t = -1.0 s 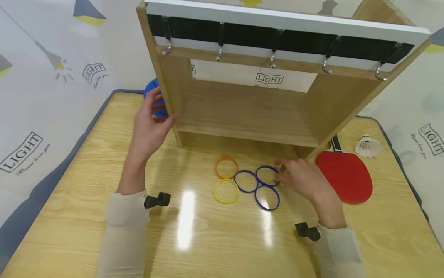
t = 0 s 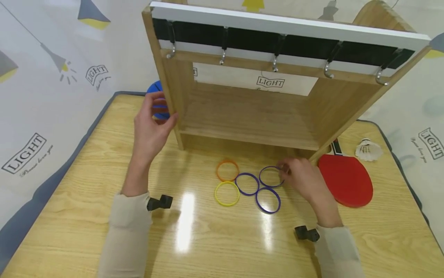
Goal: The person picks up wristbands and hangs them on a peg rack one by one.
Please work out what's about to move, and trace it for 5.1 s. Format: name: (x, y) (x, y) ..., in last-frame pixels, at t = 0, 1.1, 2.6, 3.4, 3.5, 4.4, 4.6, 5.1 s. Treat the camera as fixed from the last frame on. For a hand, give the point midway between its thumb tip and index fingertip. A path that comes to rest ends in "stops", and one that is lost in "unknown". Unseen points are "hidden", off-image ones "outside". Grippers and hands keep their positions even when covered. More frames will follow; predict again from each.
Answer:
blue wristband: (271, 177) (274, 178) (177, 70) stops
blue wristband: (268, 200) (268, 200) (268, 200) (268, 200) (268, 200) (271, 200) (276, 185) (275, 179)
right hand: (278, 169) (276, 176) (198, 78) (246, 148) (254, 165) (274, 187) (278, 178) (276, 176)

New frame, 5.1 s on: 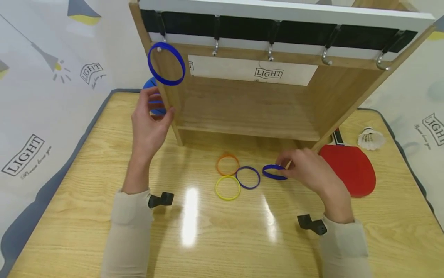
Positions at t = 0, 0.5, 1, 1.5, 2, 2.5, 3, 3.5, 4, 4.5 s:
blue wristband: (275, 172) (272, 167) (231, 151) (221, 62) (216, 68) stops
blue wristband: (248, 178) (248, 178) (248, 178) (248, 178) (248, 178) (248, 178) (248, 178) (248, 178) (254, 176) (255, 168)
right hand: (276, 170) (273, 165) (244, 147) (241, 72) (235, 76) (237, 109) (252, 162) (255, 171) (260, 166) (255, 164)

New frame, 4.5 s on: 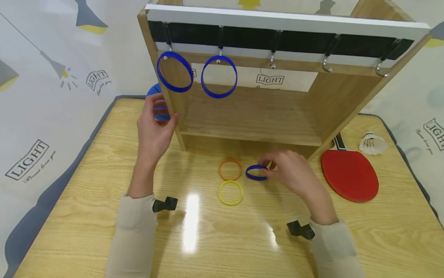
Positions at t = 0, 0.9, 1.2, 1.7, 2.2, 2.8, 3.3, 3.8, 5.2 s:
blue wristband: (257, 172) (252, 142) (275, 80) (271, 80) (267, 79) stops
orange wristband: (230, 170) (230, 170) (230, 170) (230, 170) (230, 170) (230, 170) (251, 164) (261, 170) (320, 82)
right hand: (257, 168) (266, 139) (293, 88) (288, 88) (263, 136) (239, 167) (254, 154) (261, 167) (335, 88)

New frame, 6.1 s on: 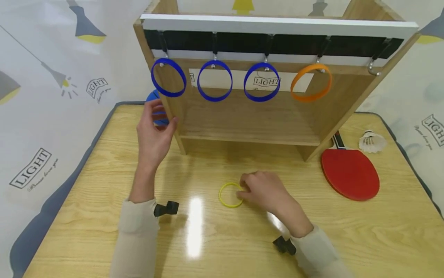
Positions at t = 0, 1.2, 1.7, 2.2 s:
yellow wristband: (231, 195) (263, 178) (268, 175) (309, 133)
right hand: (240, 188) (263, 175) (268, 171) (324, 129)

